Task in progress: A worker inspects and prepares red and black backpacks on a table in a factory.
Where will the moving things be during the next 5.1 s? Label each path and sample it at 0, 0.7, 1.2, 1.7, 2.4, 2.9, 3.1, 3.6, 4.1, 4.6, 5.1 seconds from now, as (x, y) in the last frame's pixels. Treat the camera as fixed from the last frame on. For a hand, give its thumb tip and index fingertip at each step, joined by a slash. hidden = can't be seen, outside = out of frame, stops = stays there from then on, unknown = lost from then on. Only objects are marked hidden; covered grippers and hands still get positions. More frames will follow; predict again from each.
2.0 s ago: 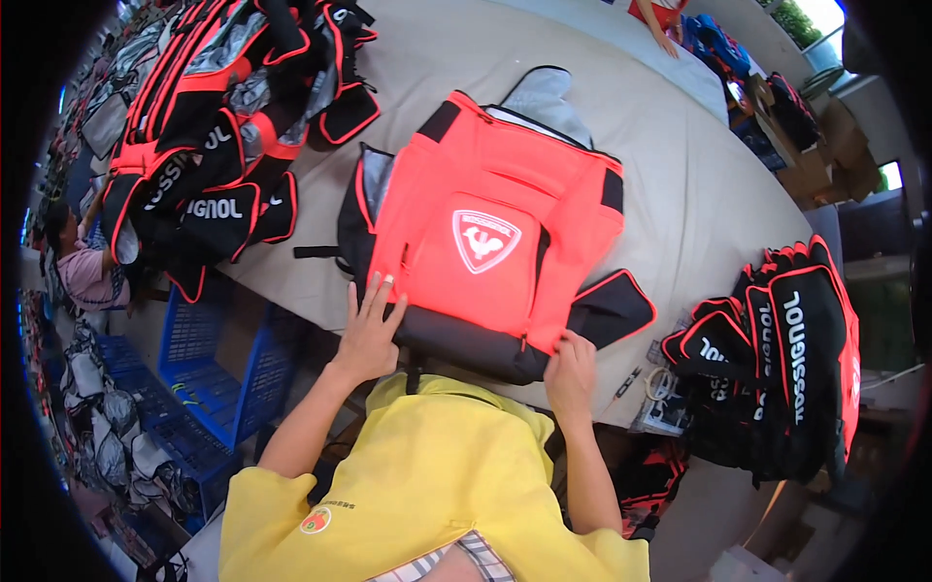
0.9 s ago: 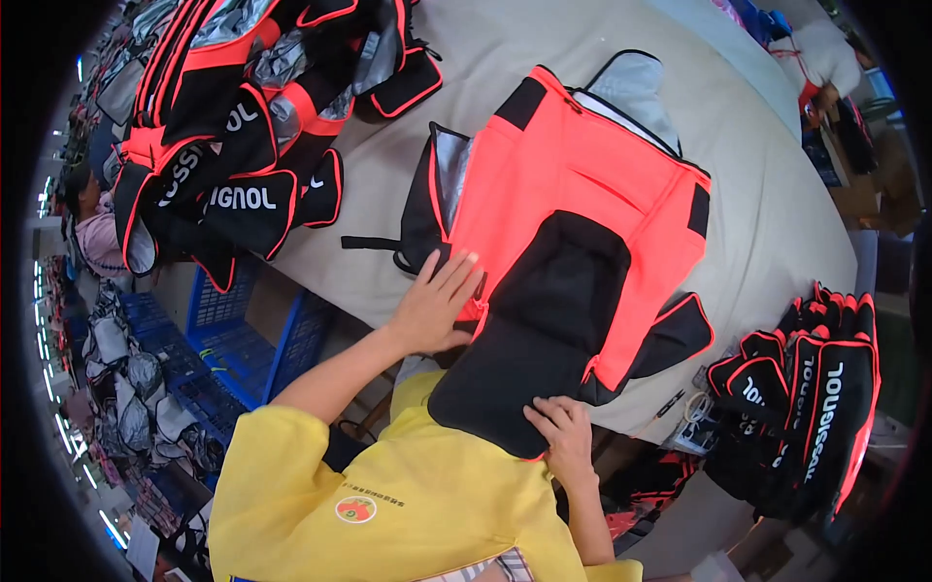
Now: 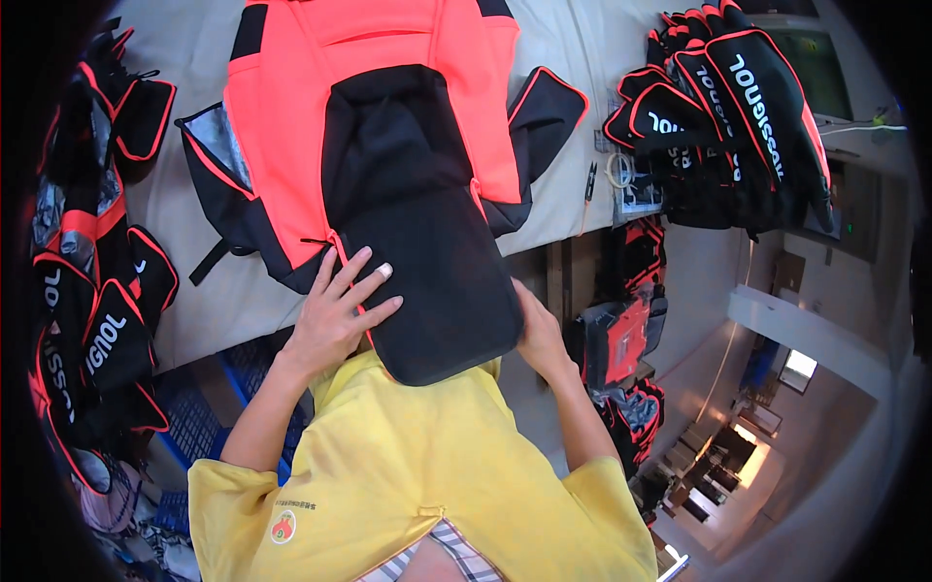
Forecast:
red and black backpack: (390, 124) (386, 120) (386, 112) (384, 115) (405, 126) (406, 124) stops
small black thread snips: (590, 182) (590, 182) (590, 182) (586, 174) (523, 297) (516, 303) (514, 295) (506, 283) (527, 268) (472, 295) (472, 309)
left hand: (364, 316)/(396, 301) (358, 306)/(391, 287) (472, 348)/(496, 314) (477, 348)/(497, 328) (503, 340)/(505, 316) stops
right hand: (512, 317)/(515, 278) (504, 315)/(513, 296) (509, 305)/(498, 305) (573, 177)/(589, 179) (519, 300)/(515, 286) (511, 308)/(511, 292) (513, 298)/(515, 285) (506, 292)/(507, 277) (514, 275)/(510, 254) (471, 307)/(470, 281) (473, 321)/(478, 300)

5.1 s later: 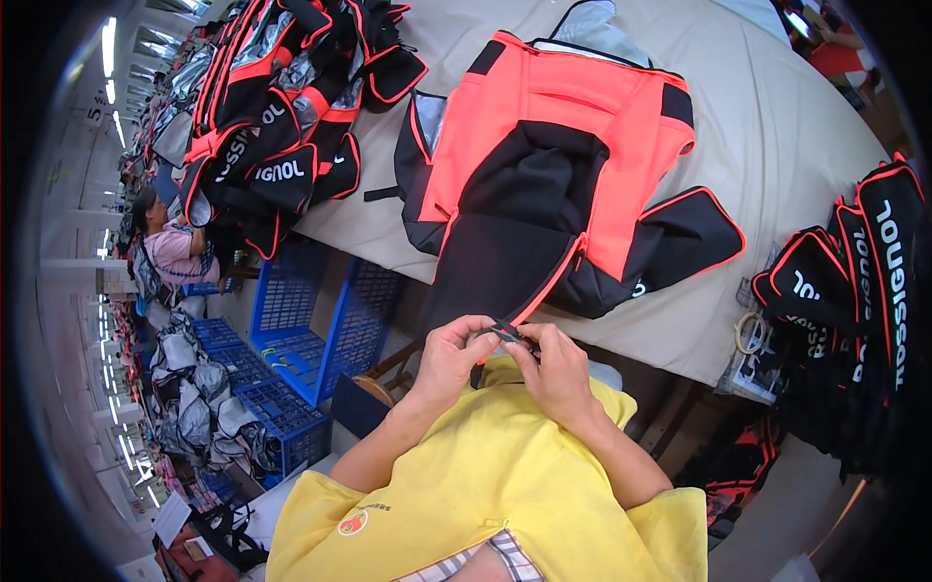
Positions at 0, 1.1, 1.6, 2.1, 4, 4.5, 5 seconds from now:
red and black backpack: (546, 160) (555, 160) (544, 158) (548, 162) (570, 170) (568, 157) (567, 159)
small black thread snips: (514, 336) (719, 331) stops
left hand: (494, 336)/(500, 328) (537, 344)/(532, 331) (545, 169)/(537, 159) (521, 157)/(526, 139) (549, 169)/(561, 142) stops
right hand: (509, 348)/(525, 335) (627, 249)/(630, 233) (555, 204)/(555, 182) (562, 184)/(570, 182) (610, 152)/(642, 138) (563, 93)/(572, 87) (727, 114)/(731, 119)

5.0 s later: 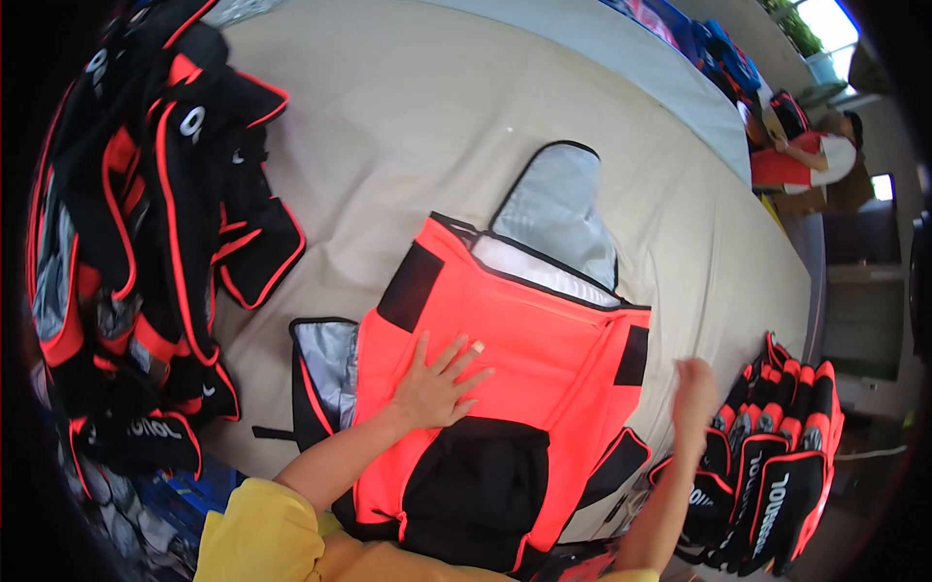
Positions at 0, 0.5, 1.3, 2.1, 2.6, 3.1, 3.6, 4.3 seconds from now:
red and black backpack: (495, 393) (495, 393) (495, 393) (495, 393) (490, 401) (489, 406) (489, 422) (472, 409)
left hand: (474, 403)/(492, 370) (485, 390)/(500, 356) (474, 387)/(490, 355) (468, 389)/(484, 359) (472, 395)/(488, 364) (509, 377)/(510, 337) (526, 450)/(489, 449) (475, 409)/(452, 417)
right hand: (682, 366)/(682, 370) outside outside unknown

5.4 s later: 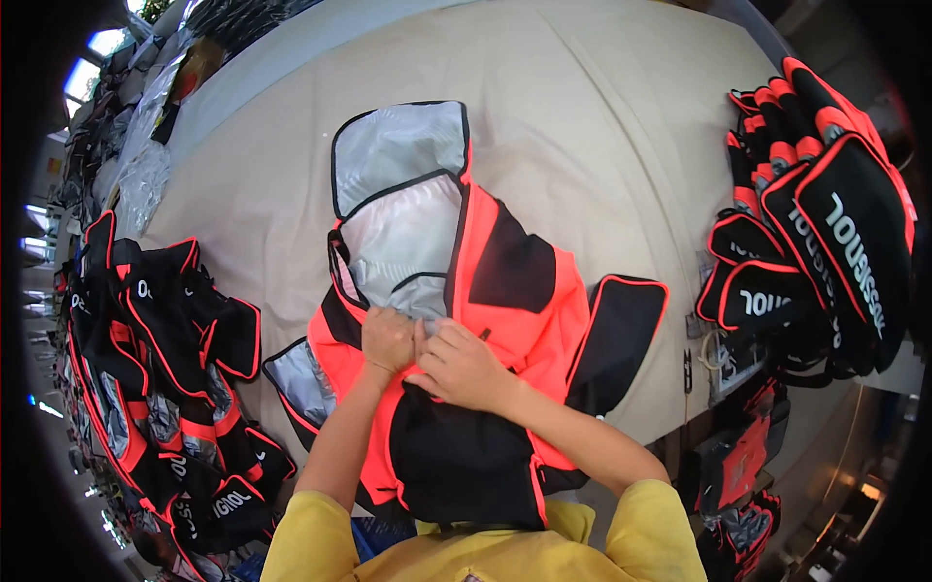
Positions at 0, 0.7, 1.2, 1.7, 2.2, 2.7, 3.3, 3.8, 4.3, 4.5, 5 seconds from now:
red and black backpack: (451, 364) (441, 337) (444, 354) (411, 384) (417, 357) (417, 357) (417, 357) (376, 399) (385, 382) (386, 379) (400, 366)
small black thread snips: (687, 371) (687, 371) (687, 371) (687, 371) (687, 371) (687, 371) (700, 349) (475, 439) (339, 454) stops
left hand: (421, 322)/(408, 334) (441, 312)/(445, 272) (458, 316)/(461, 279) (283, 363)/(287, 338) (474, 427)/(447, 393) (474, 422)/(446, 389) (470, 422)/(442, 390) (350, 448)/(339, 445) (347, 436)/(342, 436) stops
right hand: (415, 392)/(429, 368) (460, 507)/(463, 464) (525, 529)/(541, 510) (514, 421)/(491, 370) (496, 388)/(501, 347) (524, 377)/(529, 343) (692, 348)/(701, 346) (497, 426)/(499, 408) (360, 447)/(353, 435) stops

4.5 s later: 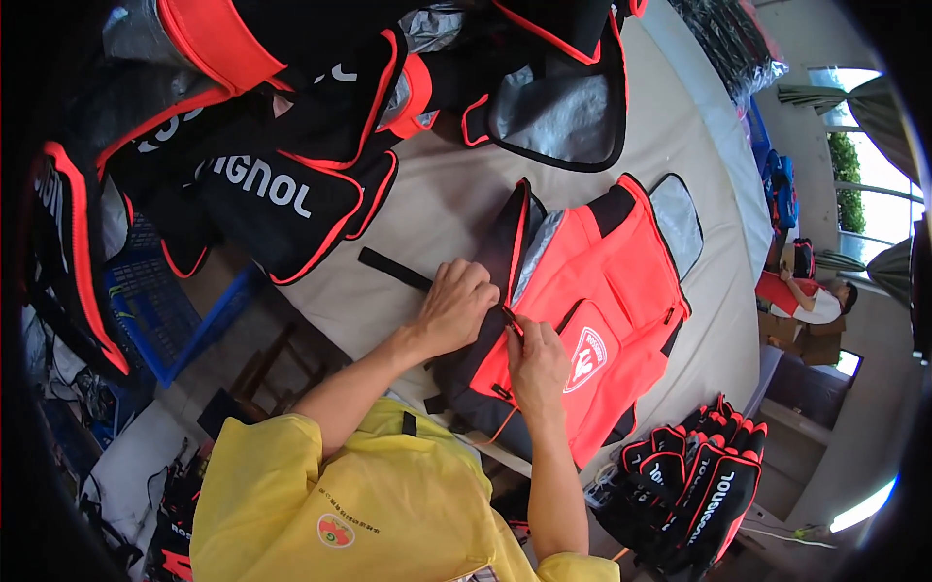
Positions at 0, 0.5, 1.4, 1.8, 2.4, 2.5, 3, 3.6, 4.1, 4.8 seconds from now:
small black thread snips: (514, 323) (512, 322) (513, 323) (518, 326) (554, 435) (552, 441) (576, 476) (587, 488) (573, 463) (582, 468)
left hand: (489, 302)/(491, 300) (492, 306)/(493, 302) (495, 307)/(496, 302) (494, 304)/(493, 300) (429, 256)/(427, 250) (449, 270)/(450, 272) outside outside outside (481, 399)/(501, 369)
right hand: (510, 329)/(520, 317) (508, 330)/(518, 318) (510, 329)/(519, 318) (516, 335)/(527, 325) (544, 435)/(556, 429) (542, 436)/(552, 430) (568, 467)/(577, 457) (583, 483)/(584, 476) (572, 459)/(574, 458) outside

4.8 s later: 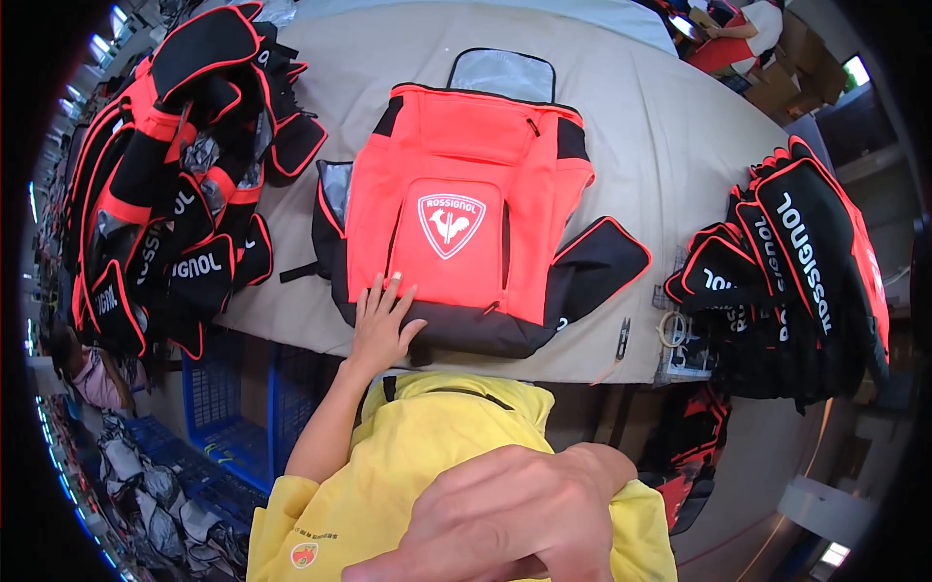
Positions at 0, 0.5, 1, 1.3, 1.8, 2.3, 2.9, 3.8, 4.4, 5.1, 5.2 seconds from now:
red and black backpack: (454, 215) (454, 220) (457, 220) (461, 224) (466, 281) (913, 284) (876, 325) (869, 301) (847, 249) stops
red and black backpack: (138, 167) (138, 167) (138, 167) (138, 167) (138, 167) (138, 167) (138, 167) (138, 167) (138, 167) (53, 229) hidden
left hand: (421, 324)/(412, 286) (367, 311)/(345, 291) (339, 278)/(356, 282) (362, 294)/(359, 289) (342, 327)/(385, 331) (676, 256)/(724, 220) unknown
right hand: outside (527, 378)/(544, 321) (516, 310)/(563, 295) (518, 330)/(517, 334) (502, 356)/(538, 344) unknown

